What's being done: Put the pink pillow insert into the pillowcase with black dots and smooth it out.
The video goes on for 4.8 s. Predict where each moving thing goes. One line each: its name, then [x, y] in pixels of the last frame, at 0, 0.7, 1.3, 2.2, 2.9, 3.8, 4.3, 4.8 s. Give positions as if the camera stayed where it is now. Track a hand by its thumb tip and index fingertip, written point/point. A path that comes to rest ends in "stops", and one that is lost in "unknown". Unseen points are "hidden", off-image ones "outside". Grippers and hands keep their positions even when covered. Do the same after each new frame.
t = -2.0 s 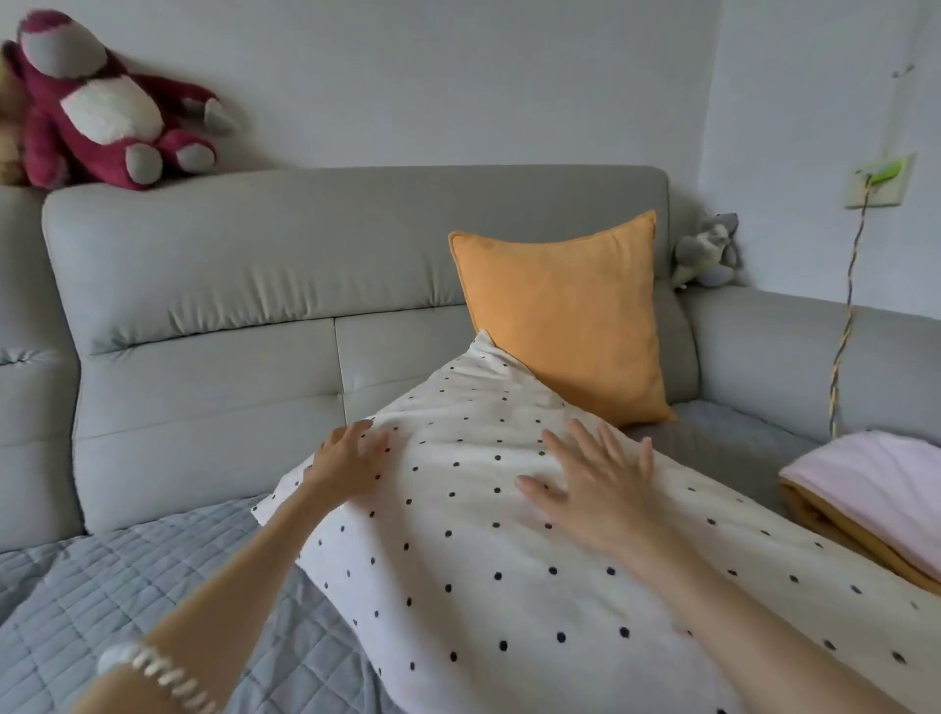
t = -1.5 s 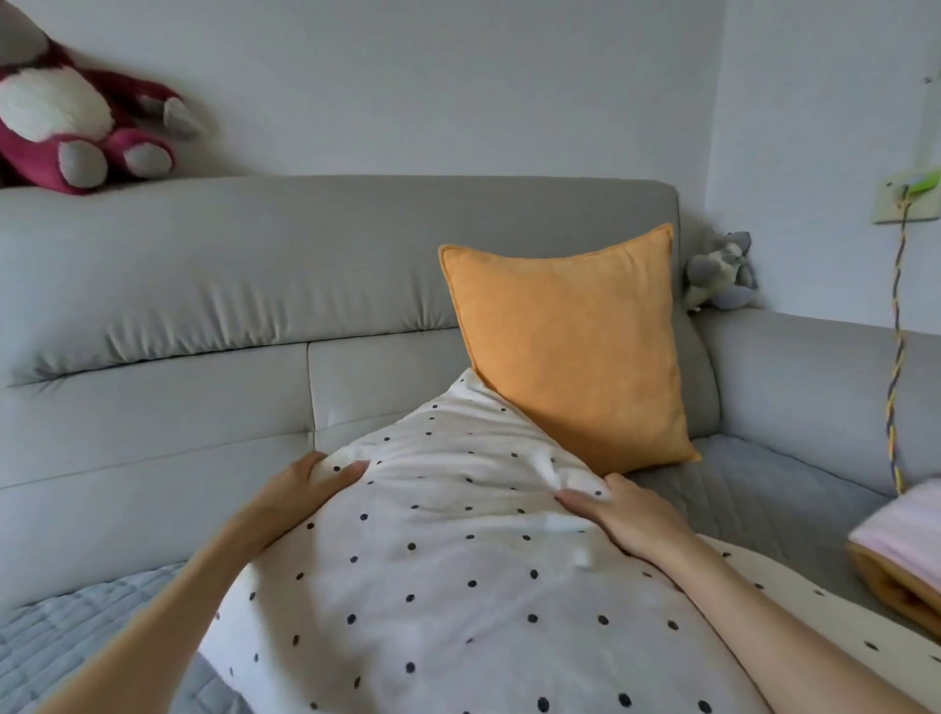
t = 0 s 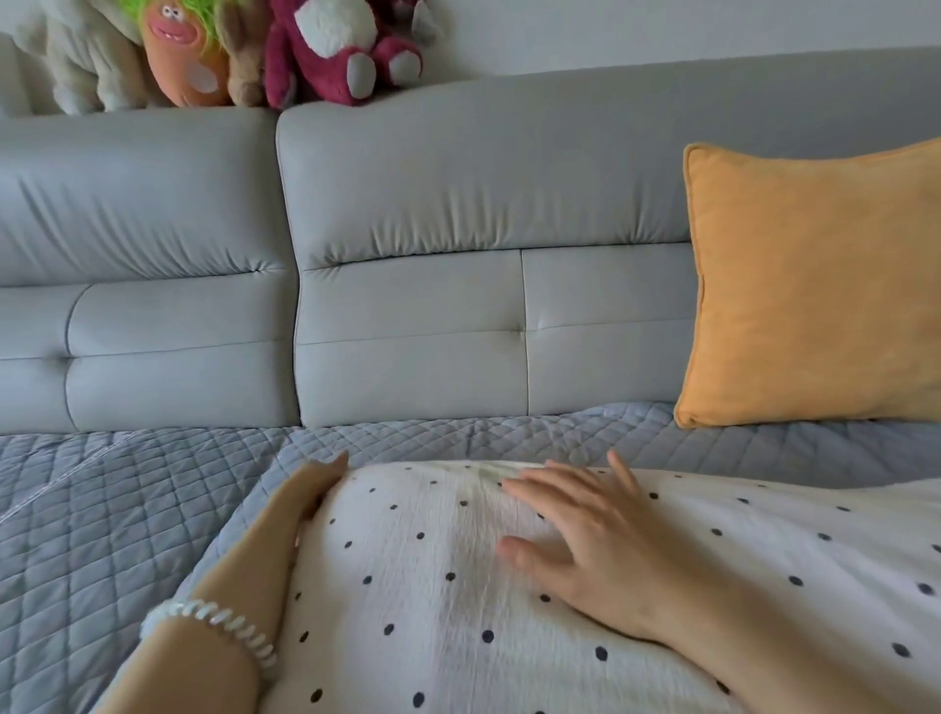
white pillow with black dots: [662, 604] outside [749, 688] outside outside outside [635, 642] outside
left hand: [360, 447]/[330, 474] [596, 463]/[565, 427] outside/[906, 508] [938, 563]/[900, 530] outside outside/[241, 668] [344, 538]/[331, 511] [390, 610]/[310, 476]
right hand: [507, 544]/[491, 460] outside/[921, 523] outside outside outside outside unknown

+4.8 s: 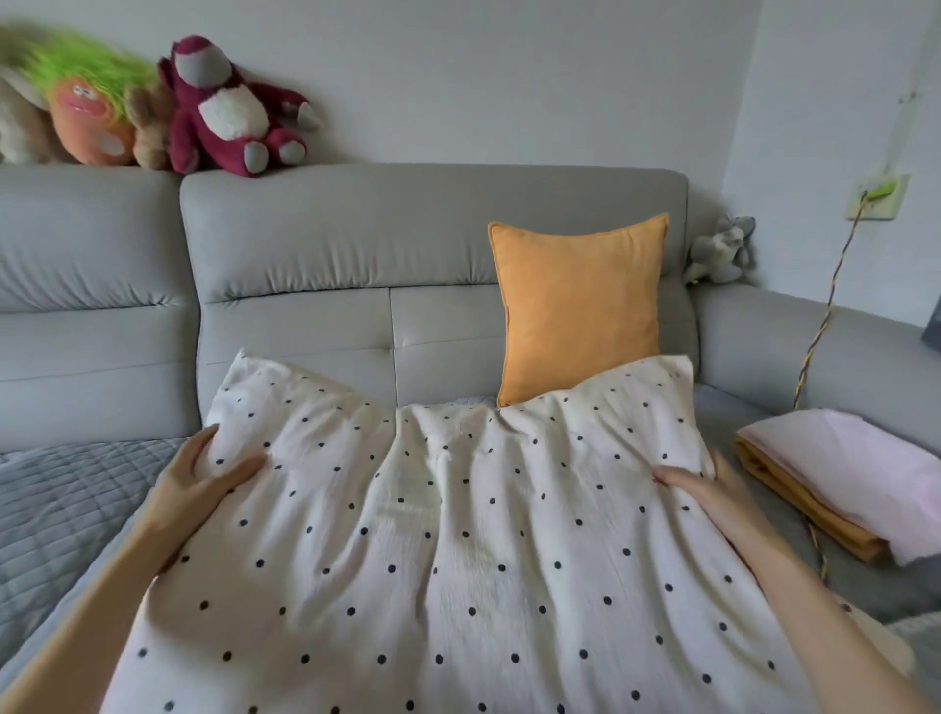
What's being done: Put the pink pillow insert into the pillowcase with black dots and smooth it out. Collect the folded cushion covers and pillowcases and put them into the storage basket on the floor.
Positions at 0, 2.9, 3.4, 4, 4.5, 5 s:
white pillow with black dots: [456, 559] [345, 357] [356, 352] stops
left hand: [271, 456]/[224, 419] [195, 397]/[160, 384] [294, 346]/[287, 316] [372, 411]/[366, 377] [648, 501]/[641, 489] [642, 508]/[638, 496]
right hand: [650, 468]/[666, 438] [479, 360]/[493, 346] [404, 325]/[412, 296] [446, 394]/[453, 358] [781, 505]/[792, 484] [800, 514]/[816, 490]

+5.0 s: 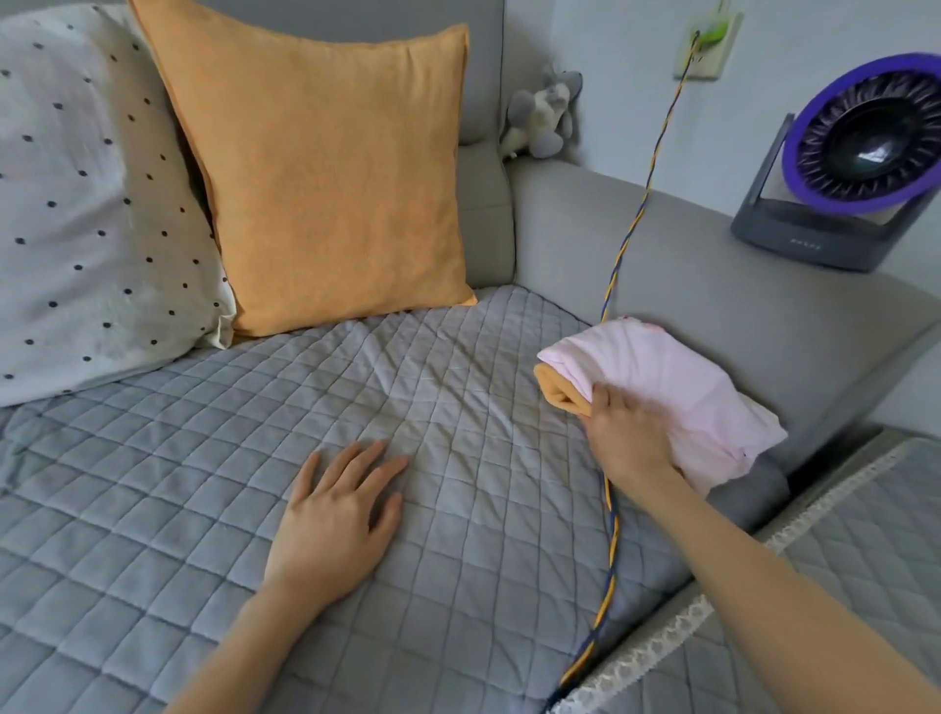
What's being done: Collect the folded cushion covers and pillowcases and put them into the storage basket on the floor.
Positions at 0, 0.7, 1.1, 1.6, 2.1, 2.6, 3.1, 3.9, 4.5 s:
folded pink and orange covers: [659, 397] [388, 495] [356, 496] [371, 457] hidden hidden hidden hidden hidden
left hand: [394, 496]/[400, 467] [9, 666]/[16, 577] [39, 613]/[99, 529] [64, 633]/[112, 574] unknown
right hand: [597, 449]/[615, 420] [334, 574]/[344, 529] [292, 564]/[333, 500] [365, 571]/[345, 499] unknown

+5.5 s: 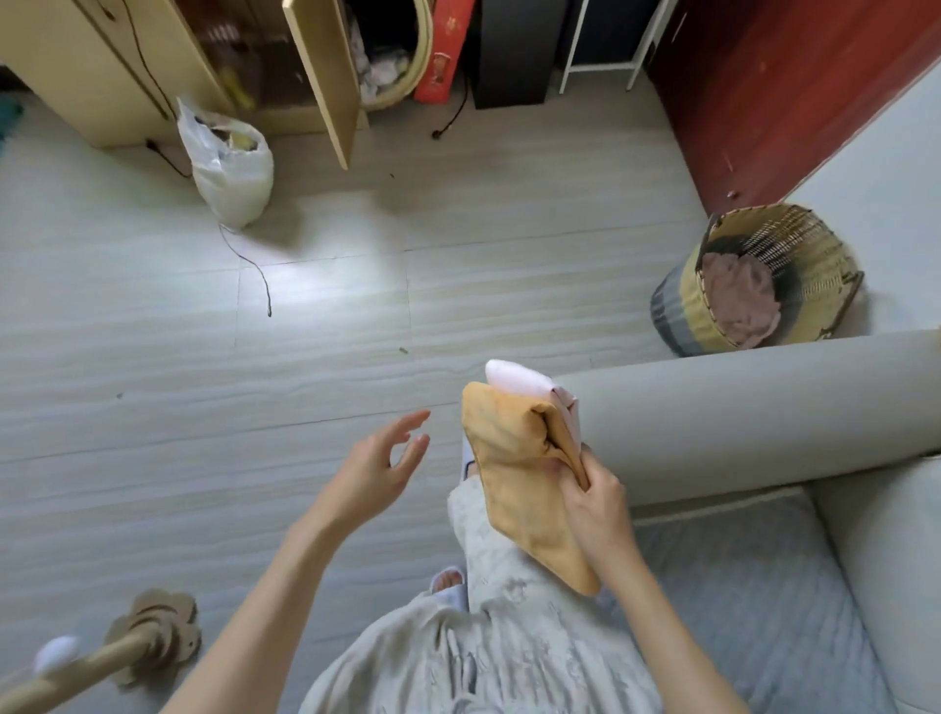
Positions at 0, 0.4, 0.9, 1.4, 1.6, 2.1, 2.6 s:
folded pink and orange covers: [526, 467] [556, 262] [609, 141] [736, 103] [803, 134] [863, 206] [763, 279]
left hand: [425, 438]/[430, 413] [481, 244]/[478, 251] [545, 116]/[554, 120] [687, 55]/[693, 66] [746, 93]/[753, 101] [830, 168]/[829, 172] [777, 211]/[792, 197]
right hand: [556, 462]/[554, 453] [577, 257]/[574, 261] [628, 131]/[630, 142] [752, 114]/[759, 101] [820, 138]/[818, 138] [883, 200]/[873, 211] [733, 283]/[744, 274]

